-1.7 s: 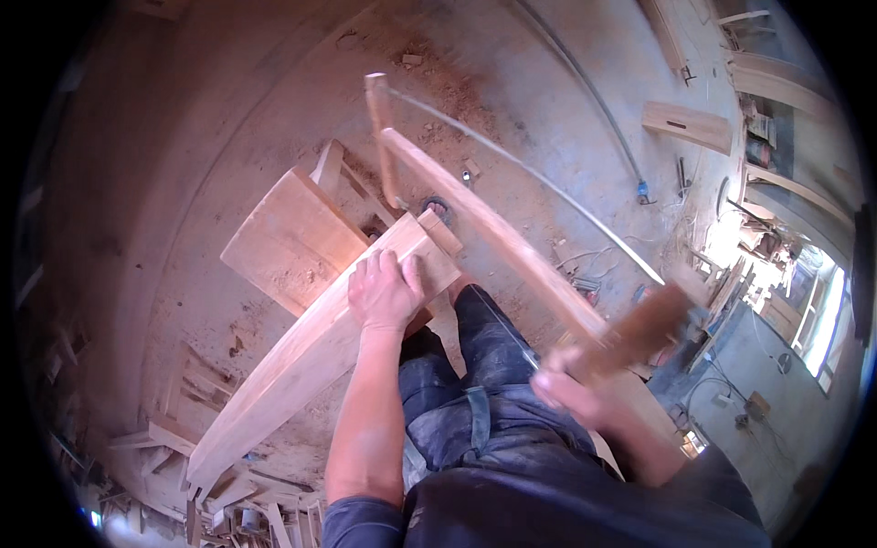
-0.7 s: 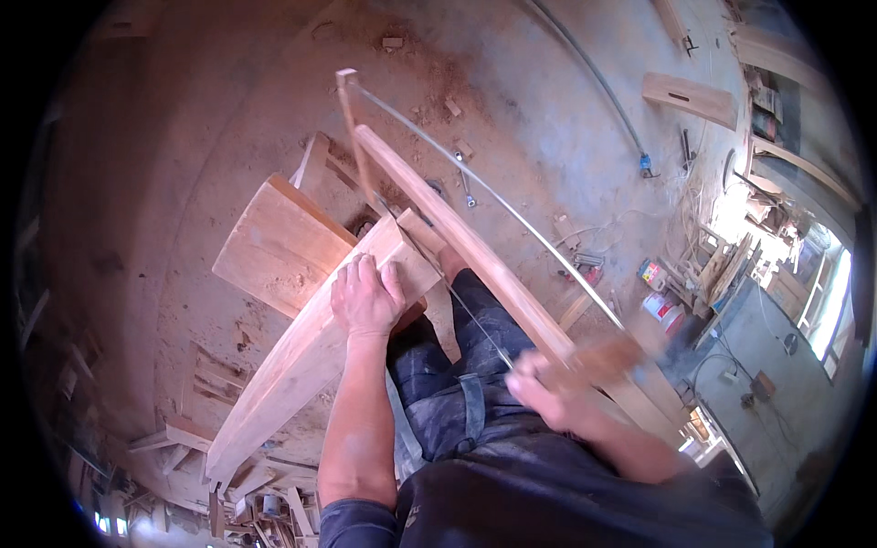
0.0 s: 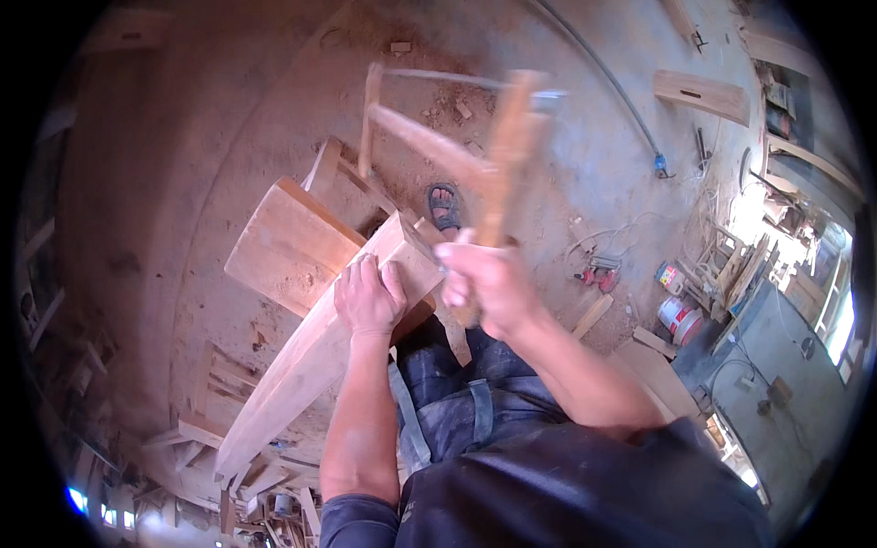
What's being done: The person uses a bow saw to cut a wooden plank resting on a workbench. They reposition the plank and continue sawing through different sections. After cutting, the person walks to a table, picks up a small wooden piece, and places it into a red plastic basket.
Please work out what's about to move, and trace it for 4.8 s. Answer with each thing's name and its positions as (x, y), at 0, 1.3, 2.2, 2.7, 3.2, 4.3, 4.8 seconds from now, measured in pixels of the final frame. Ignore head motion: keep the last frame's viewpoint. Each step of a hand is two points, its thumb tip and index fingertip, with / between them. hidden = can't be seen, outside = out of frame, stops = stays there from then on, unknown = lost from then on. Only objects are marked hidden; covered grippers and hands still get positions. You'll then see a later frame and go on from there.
wooden bow saw: (438, 153) (628, 202) (210, 521) (184, 478) (189, 470) (177, 496) (195, 493)
long wooden plank: (318, 342) (243, 412) (243, 412) (243, 412) (258, 427) (239, 435) (237, 434)
left hand: (387, 266)/(374, 256) (428, 358)/(410, 341) (361, 478)/(361, 473) (261, 480)/(265, 472) (234, 463)/(221, 446) (221, 463)/(222, 455) (220, 460)/(223, 454)
right hand: (446, 252)/(470, 273) (612, 266)/(617, 278) (257, 515)/(261, 517) (216, 492)/(217, 494) (226, 492)/(233, 498) (207, 515)/(208, 516) (213, 511)/(213, 511)

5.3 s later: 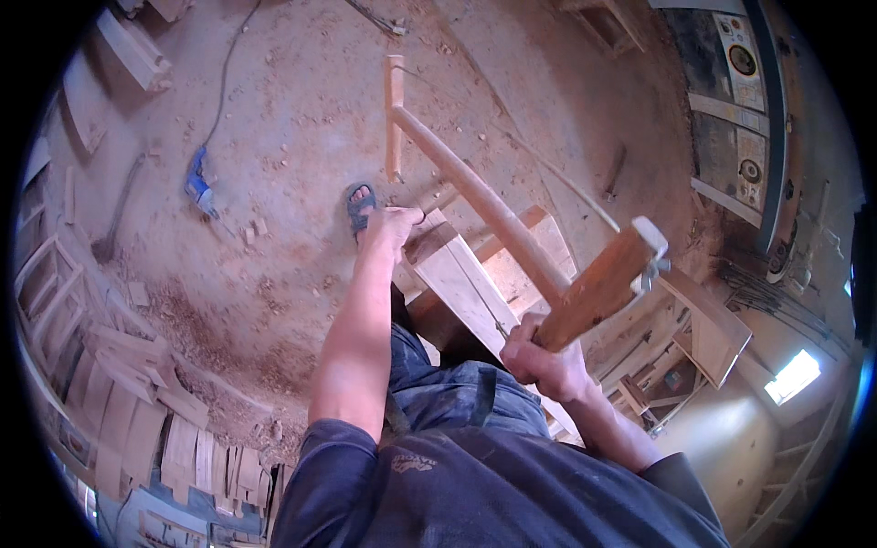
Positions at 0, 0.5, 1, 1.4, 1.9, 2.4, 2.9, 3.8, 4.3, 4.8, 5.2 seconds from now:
wooden bow saw: (482, 201) (452, 180) (456, 161) (475, 156) (446, 147) (447, 148) (428, 147) (474, 168) (473, 169) (463, 160) (497, 179)
long wooden plank: (486, 308) (497, 323) (486, 312) stops
left hand: (416, 218)/(415, 221) (412, 220)/(413, 228) (487, 272)/(508, 267) (514, 255)/(522, 239) (487, 240)/(498, 234) (494, 236)/(507, 243) (488, 240)/(504, 230) (548, 302)/(553, 274) (546, 311)/(557, 284) (534, 283)/(537, 264) (601, 389)/(606, 302)
right hand: (507, 351)/(524, 361) (467, 301)/(490, 313) (488, 272)/(497, 290) (509, 234)/(496, 249) (476, 231)/(470, 242) (485, 230)/(482, 240) (463, 240)/(469, 249) (504, 273)/(500, 280) (498, 273)/(502, 279) (504, 250)/(503, 263) (538, 345)/(539, 324)

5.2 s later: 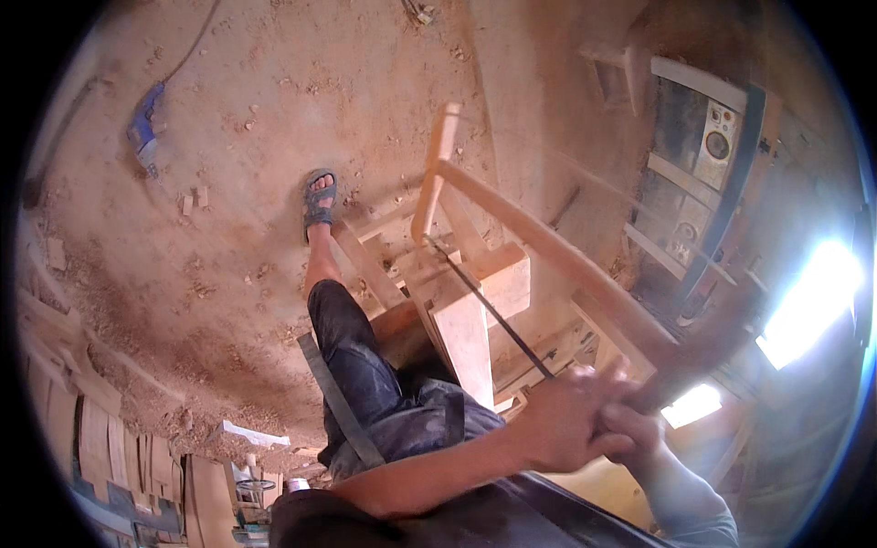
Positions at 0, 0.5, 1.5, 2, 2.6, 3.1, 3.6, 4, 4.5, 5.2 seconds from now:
wooden bow saw: (555, 249) (542, 249) (520, 221) (482, 191) (745, 312) (577, 422) (576, 383) (747, 263) hidden outside
long wooden plank: (463, 340) (463, 340) (463, 340) (463, 340) (463, 340) (463, 340) (463, 340) (463, 340) (485, 372) (508, 404)
left hand: (616, 434)/(622, 372) (592, 425)/(593, 384) (560, 361)/(554, 338) (525, 312)/(520, 285) (227, 379)/(227, 375) (244, 382)/(234, 364) (198, 377)/(195, 364) (143, 331)/(149, 327) (261, 336)/(252, 330) (464, 229)/(438, 255)
right hand: (586, 406)/(579, 387) (582, 410)/(569, 401) (536, 331)/(535, 332) (502, 277)/(497, 285) (646, 423)/(640, 419) (511, 465)/(510, 469) (509, 424)/(492, 422) (587, 416)/(567, 437) outside/(675, 11) outside

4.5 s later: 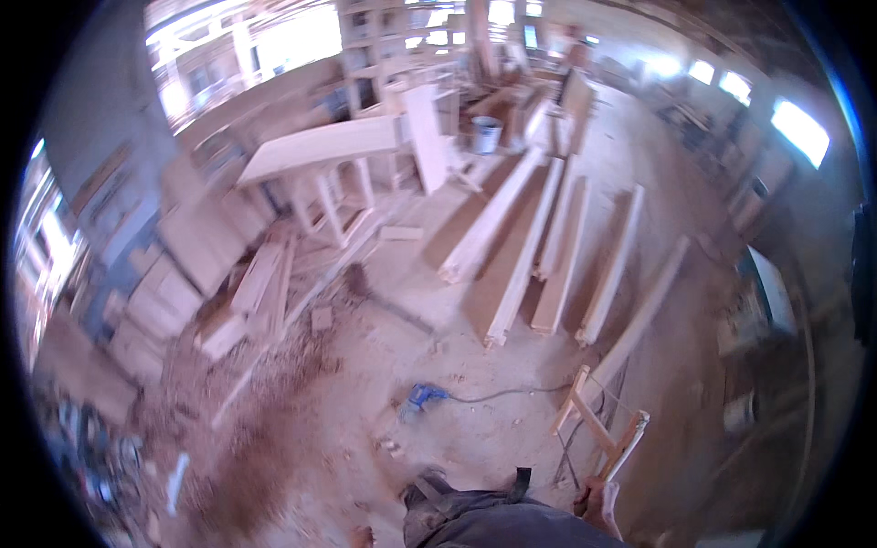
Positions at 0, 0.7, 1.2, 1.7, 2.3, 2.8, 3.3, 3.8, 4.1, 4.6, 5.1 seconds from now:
wooden bow saw: (596, 429) (569, 453) (590, 475) (604, 492) outside outside outside outside outside outside outside
left hand: (377, 521)/(367, 516) outside outside outside outside outside outside outside outside outside outside
right hand: (582, 483)/(583, 494) (602, 449)/(610, 450) (614, 487)/(622, 488) (627, 501)/(633, 502) outside outside outside outside outside outside outside

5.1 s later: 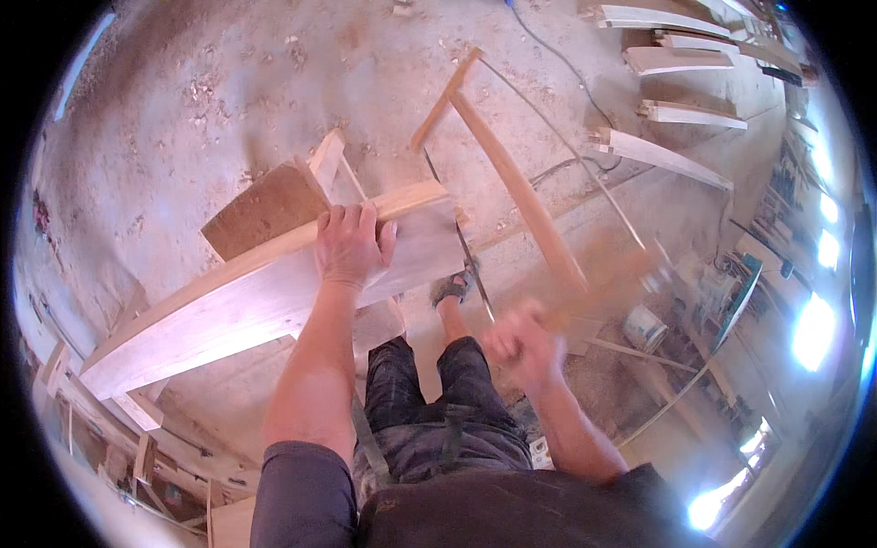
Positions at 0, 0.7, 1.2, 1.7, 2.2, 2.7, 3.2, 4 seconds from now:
wooden bow saw: (523, 192) (534, 213) (527, 204) (589, 227) (557, 326) (546, 322) (544, 304) (542, 300)
long wooden plank: (267, 288) (278, 293) (280, 293) (268, 292) (277, 312) (294, 347) (288, 348) (245, 358)
left hand: (384, 223)/(370, 209) (388, 223)/(372, 211) (381, 221)/(369, 210) (378, 218)/(366, 198) (456, 223)/(443, 203) (452, 297)/(445, 283) (469, 298)/(461, 265) (460, 361)/(493, 313)
right hand: (513, 316)/(524, 340) (528, 345)/(538, 361) (511, 327)/(521, 342) (536, 351)/(537, 358) (521, 383)/(526, 391) (517, 384)/(520, 390) (517, 385)/(521, 389) (527, 384)/(530, 388)

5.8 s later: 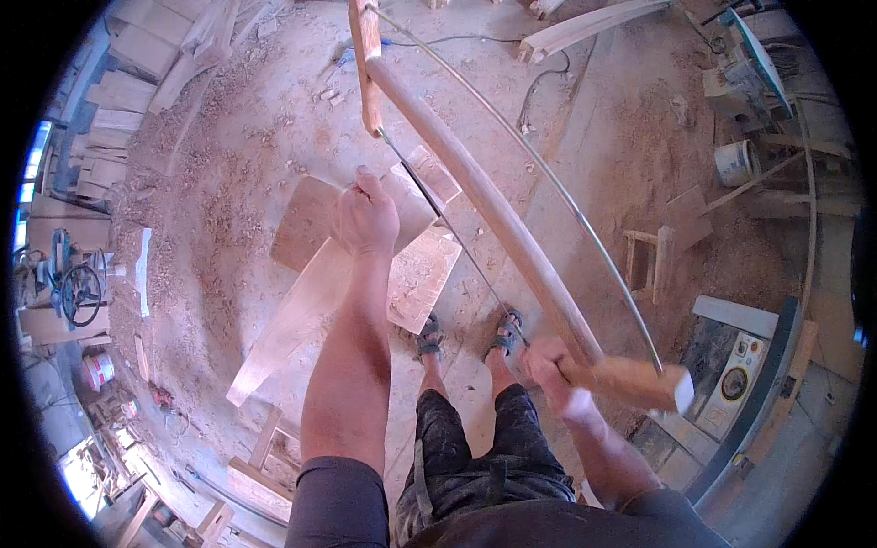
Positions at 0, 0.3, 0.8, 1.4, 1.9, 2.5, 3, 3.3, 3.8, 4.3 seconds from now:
wooden bow saw: (482, 199) (463, 202) (468, 203) (466, 212) (482, 210) (435, 165) (431, 167) (460, 196) (420, 146) (402, 132)
left hand: (363, 168)/(371, 192) (362, 166)/(365, 190) (365, 171)/(373, 191) (371, 175)/(374, 193) (377, 180)/(383, 196) (374, 188)/(380, 205) (370, 186)/(376, 203) (380, 185)/(382, 202) (375, 189)/(380, 204) (418, 240)/(405, 198)
right hand: (537, 363)/(539, 372) (515, 355)/(518, 361) (509, 349)/(511, 352) (510, 350)/(515, 358) (517, 359)/(515, 355) (481, 296)/(481, 293) (487, 307)/(489, 308) (512, 324)/(514, 328) (450, 270)/(453, 276) (428, 266)/(440, 277)

